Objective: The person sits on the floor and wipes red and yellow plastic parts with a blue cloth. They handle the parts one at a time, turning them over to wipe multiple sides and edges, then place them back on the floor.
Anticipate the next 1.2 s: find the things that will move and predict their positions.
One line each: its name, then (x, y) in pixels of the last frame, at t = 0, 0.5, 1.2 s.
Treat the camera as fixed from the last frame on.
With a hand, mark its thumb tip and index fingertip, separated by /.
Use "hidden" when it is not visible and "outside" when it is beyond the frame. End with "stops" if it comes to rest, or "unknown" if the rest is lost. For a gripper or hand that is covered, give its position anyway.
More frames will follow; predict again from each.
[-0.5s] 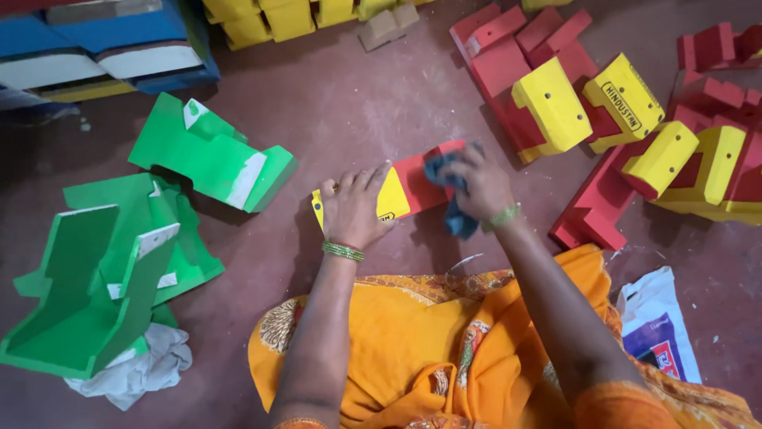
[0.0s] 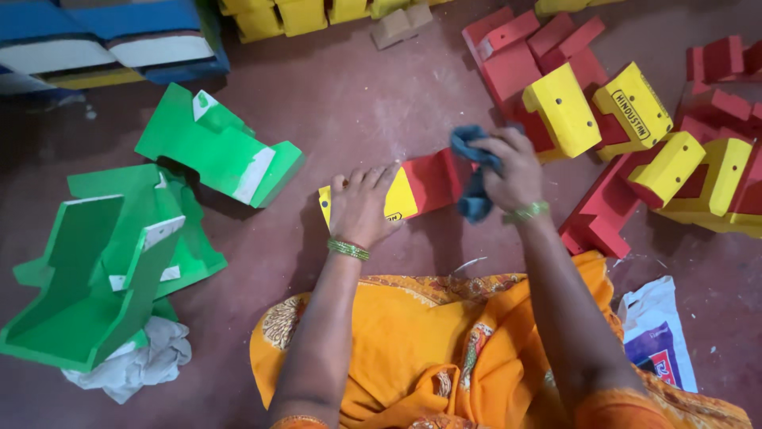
blue cloth: (474, 170) (474, 248) (440, 175)
right hand: (490, 170)/(476, 151) (472, 227)/(461, 217) (432, 200)/(436, 168)

